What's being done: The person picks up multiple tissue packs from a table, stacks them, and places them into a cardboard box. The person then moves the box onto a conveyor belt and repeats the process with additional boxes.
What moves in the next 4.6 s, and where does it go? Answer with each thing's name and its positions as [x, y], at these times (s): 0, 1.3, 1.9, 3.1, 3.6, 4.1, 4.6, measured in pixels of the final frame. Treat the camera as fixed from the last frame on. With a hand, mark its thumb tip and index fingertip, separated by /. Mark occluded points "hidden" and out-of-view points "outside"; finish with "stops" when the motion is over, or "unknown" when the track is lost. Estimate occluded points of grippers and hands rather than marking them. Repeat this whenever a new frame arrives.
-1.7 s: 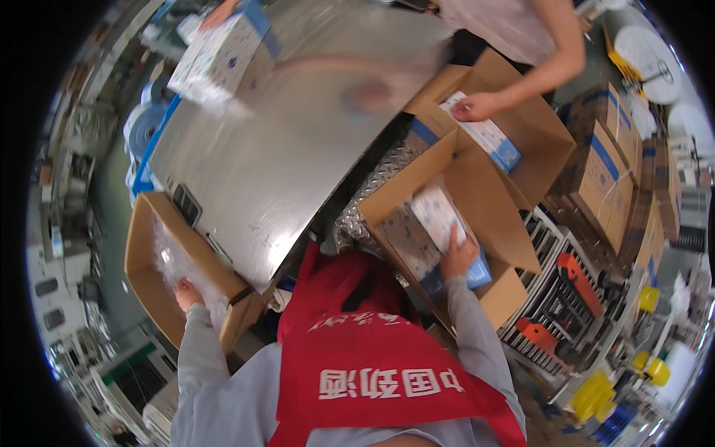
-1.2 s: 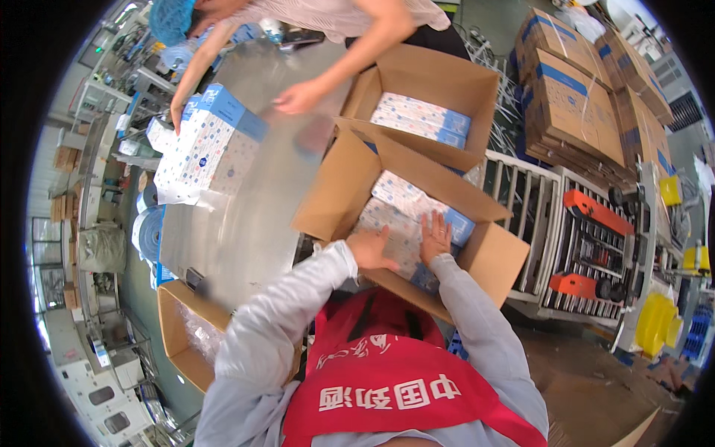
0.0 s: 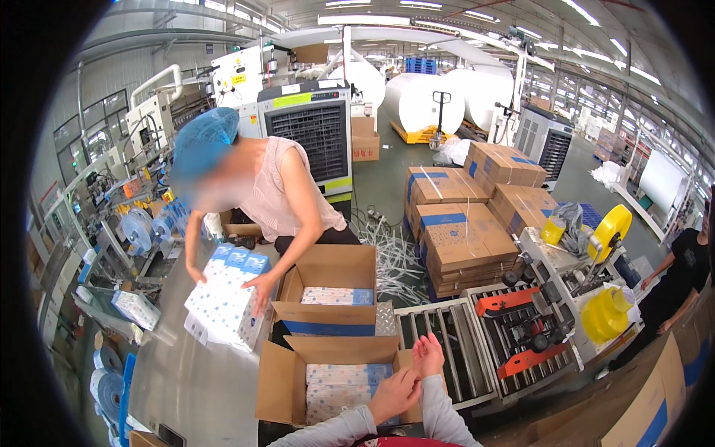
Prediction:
blue and white tissue pack: [136, 308] [136, 308] [136, 308] [136, 308] [118, 363] [109, 359] [118, 355]
blue and white tissue pack: hidden hidden hidden [117, 307] [117, 307] [128, 349] [141, 344]
blue and white tissue pack: hidden hidden hidden [98, 315] [98, 315] [98, 315] [137, 315]
left hand: [421, 388]/[418, 379] [500, 405]/[504, 392] [497, 414]/[503, 413] [268, 365]/[269, 355] [177, 380]/[169, 389] [182, 384]/[172, 389] [192, 385]/[182, 386]
right hand: [428, 341]/[430, 333] [512, 303]/[511, 302] [520, 298]/[515, 298] [245, 321]/[238, 300] [182, 359]/[161, 333] [153, 337]/[153, 316] [189, 320]/[172, 298]

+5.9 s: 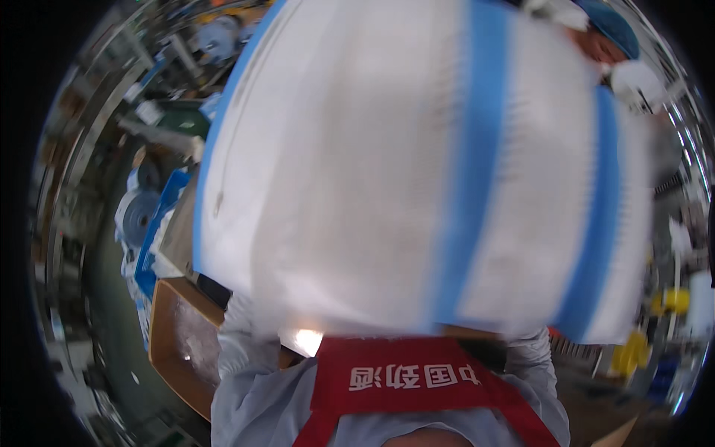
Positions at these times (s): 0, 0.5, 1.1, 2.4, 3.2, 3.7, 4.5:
brown cardboard box with blue stripe: [442, 268] [442, 268] [442, 268] [442, 268] [442, 268] [473, 283] [472, 287]
blue and white tissue pack: [335, 168] [510, 286] [467, 274] [465, 266] [473, 265] [473, 265] hidden
blue and white tissue pack: [531, 179] [522, 333] [480, 305] [470, 294] [478, 294] [471, 294] hidden
blue and white tissue pack: [614, 218] [511, 353] [476, 329] [470, 318] [472, 319] [461, 315] hidden
left hand: [346, 260]/[362, 170] [532, 290]/[541, 264] [445, 298]/[451, 265] [451, 334]/[476, 317] [447, 326]/[465, 317] [415, 271]/[407, 239] [436, 286]/[421, 239]
right hand: [530, 227]/[539, 192] [497, 388]/[495, 370] [506, 292]/[517, 274] [482, 329]/[488, 308] [488, 334]/[491, 317] [515, 329]/[517, 320] [499, 264]/[511, 249]

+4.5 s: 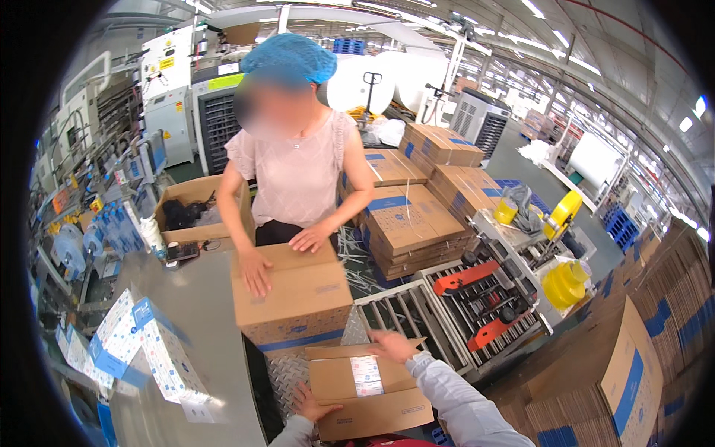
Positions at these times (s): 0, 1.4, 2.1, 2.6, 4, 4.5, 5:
brown cardboard box with blue stripe: [366, 389] [469, 286] [493, 297] [493, 297] hidden hidden hidden
brown cardboard box with blue stripe: [631, 380] [631, 380] [631, 380] [634, 381] [431, 383] [376, 362] [413, 351]
left hand: [341, 407]/[299, 381] [440, 314]/[420, 305] [366, 403]/[364, 400] [336, 429]/[337, 430] [298, 376]/[297, 365] [229, 376]/[221, 371] [354, 393]/[339, 382]
right hand: [369, 358]/[370, 337] [461, 298]/[466, 283] [582, 362]/[598, 345] [599, 392]/[604, 377] [504, 321]/[500, 336] [432, 329]/[469, 319] [431, 311]/[441, 293]

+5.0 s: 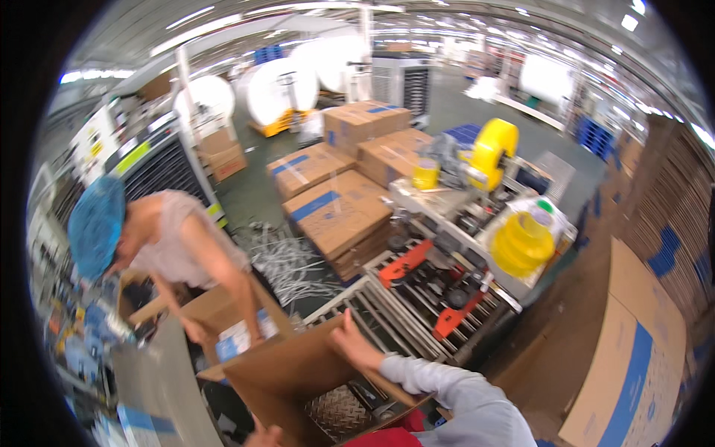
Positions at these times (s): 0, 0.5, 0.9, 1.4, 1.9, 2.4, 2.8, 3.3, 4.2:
brown cardboard box with blue stripe: [318, 386] [314, 393] [321, 403] [304, 403] [311, 419] [307, 417] [305, 408] [306, 411] [270, 445]
left hand: [266, 439]/[259, 427] [310, 431]/[292, 427] [303, 425]/[280, 405] [240, 445]/[238, 439] [264, 440]/[260, 430] [247, 438]/[248, 435] [283, 439]/[278, 435] outside outside
right hand: [326, 338]/[343, 309] [331, 358]/[342, 329] [353, 387]/[337, 364] [355, 383]/[358, 381] outside [359, 394]/[380, 371] [352, 392]/[360, 389] [328, 387]/[332, 369] outside/[220, 445]

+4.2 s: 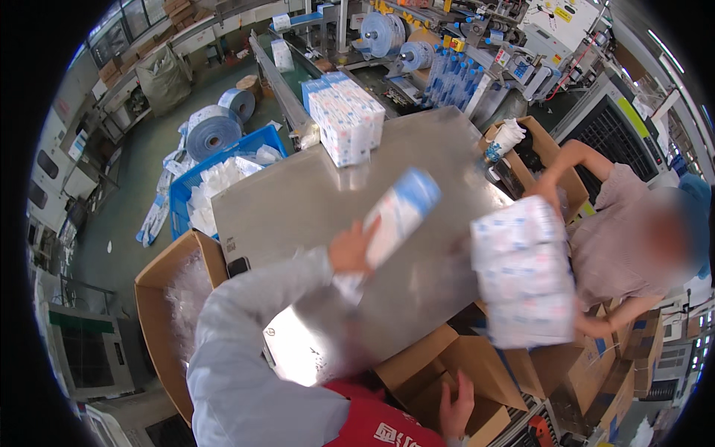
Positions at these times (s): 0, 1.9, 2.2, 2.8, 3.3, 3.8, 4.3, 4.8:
blue and white tissue pack: [391, 221] [405, 400] [397, 397] [397, 397] [397, 397] [397, 397] hidden hidden
blue and white tissue pack: [341, 123] [488, 400] [415, 381] [424, 392] [424, 392] [424, 392] hidden hidden
blue and white tissue pack: hidden [323, 169] [323, 169] [343, 204] [378, 331] [458, 389] [454, 382] [456, 393]
left hand: [373, 265]/[375, 207] [397, 399]/[408, 393] [428, 331]/[430, 319] [333, 251]/[318, 223] [234, 348]/[224, 335] [213, 328]/[208, 325] [437, 411]/[445, 398] [387, 346]/[384, 328]
right hand: [441, 387]/[457, 372] [472, 441]/[504, 429] [419, 401]/[431, 379] [462, 388]/[474, 374] [399, 336]/[415, 283] [462, 419]/[476, 406] [435, 386]/[453, 372] [441, 341]/[442, 332]

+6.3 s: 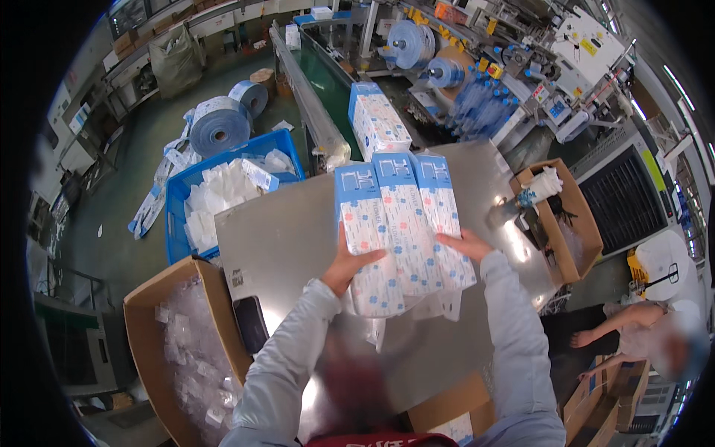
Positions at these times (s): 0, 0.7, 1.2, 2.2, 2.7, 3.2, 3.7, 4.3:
bunch of three tissue packs: [402, 232] [388, 354] [468, 361] outside outside outside outside outside
left hand: [380, 256]/[358, 225] [344, 338]/[344, 332] [373, 411]/[385, 364] outside outside outside/[479, 446] [485, 436]/[488, 425] [423, 441]/[449, 429]
right hand: [440, 241]/[439, 238] [440, 336]/[430, 340] [474, 417]/[476, 395] outside outside outside outside outside

